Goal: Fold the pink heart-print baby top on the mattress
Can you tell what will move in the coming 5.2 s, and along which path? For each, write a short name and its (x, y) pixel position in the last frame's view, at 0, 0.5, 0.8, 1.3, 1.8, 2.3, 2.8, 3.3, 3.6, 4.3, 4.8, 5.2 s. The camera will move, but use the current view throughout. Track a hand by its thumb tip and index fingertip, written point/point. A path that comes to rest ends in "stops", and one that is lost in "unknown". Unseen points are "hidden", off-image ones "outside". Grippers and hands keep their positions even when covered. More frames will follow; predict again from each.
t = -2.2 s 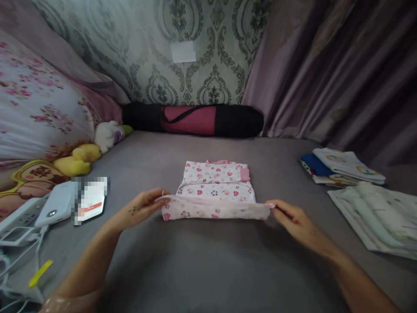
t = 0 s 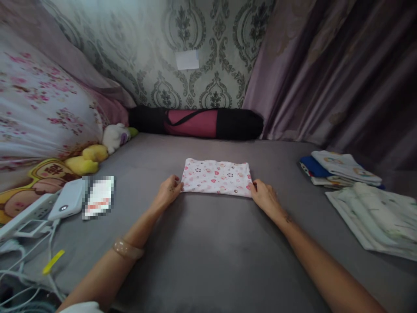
left hand: (181, 181)/(180, 180) (211, 173)/(213, 164) (211, 173)/(211, 165) (204, 174)/(199, 164) (194, 176)/(190, 166) (187, 181)/(184, 172) (186, 181)/(184, 173) (187, 183)/(186, 174) (187, 183)/(187, 174) (187, 184)/(186, 174) (186, 183)/(186, 173) (182, 179)/(185, 172)
right hand: (252, 183)/(254, 185) (215, 174)/(214, 164) (215, 175)/(214, 166) (224, 176)/(226, 165) (240, 175)/(242, 167) (231, 175)/(236, 166) (232, 173)/(235, 166) (214, 175)/(217, 166) (214, 176)/(217, 167) (201, 174)/(204, 165) (200, 172)/(204, 163) (185, 168)/(188, 159)

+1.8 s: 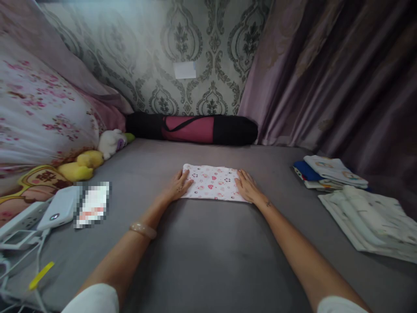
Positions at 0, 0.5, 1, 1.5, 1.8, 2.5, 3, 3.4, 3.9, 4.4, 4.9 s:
left hand: (191, 181)/(187, 171) (184, 187)/(181, 178) (183, 186)/(181, 178) (184, 188)/(183, 179) (184, 189)/(184, 179) (184, 189)/(183, 179) (183, 188)/(183, 178) (180, 185)/(182, 177) (176, 184)/(179, 177) (177, 181)/(179, 177) (210, 177)/(213, 172)
right hand: (237, 180)/(238, 172) (228, 180)/(232, 170) (228, 178)/(231, 170) (211, 180)/(214, 171) (211, 181)/(214, 172) (198, 179)/(202, 170) (197, 177)/(201, 168) (182, 173)/(186, 164) (180, 181)/(183, 171) (236, 168)/(238, 164) (240, 177)/(243, 184)

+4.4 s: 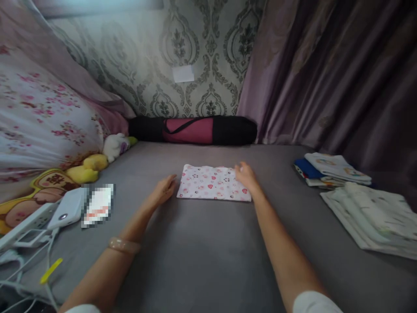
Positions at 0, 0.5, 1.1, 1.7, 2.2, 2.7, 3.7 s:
pink heart-print baby top: (214, 183) (214, 183) (215, 181) (232, 184) (219, 184) (212, 180) (211, 183)
left hand: (177, 182)/(179, 177) (209, 177)/(212, 172) (218, 177)/(214, 170) (236, 184)/(234, 173) (210, 181)/(210, 176) (196, 175)/(201, 178) (200, 180)/(202, 174)
right hand: (234, 167)/(237, 164) (239, 176)/(242, 183) (237, 177)/(236, 178) (252, 177)/(252, 170) (226, 170)/(227, 165) (202, 174)/(206, 170) (209, 177)/(212, 168)

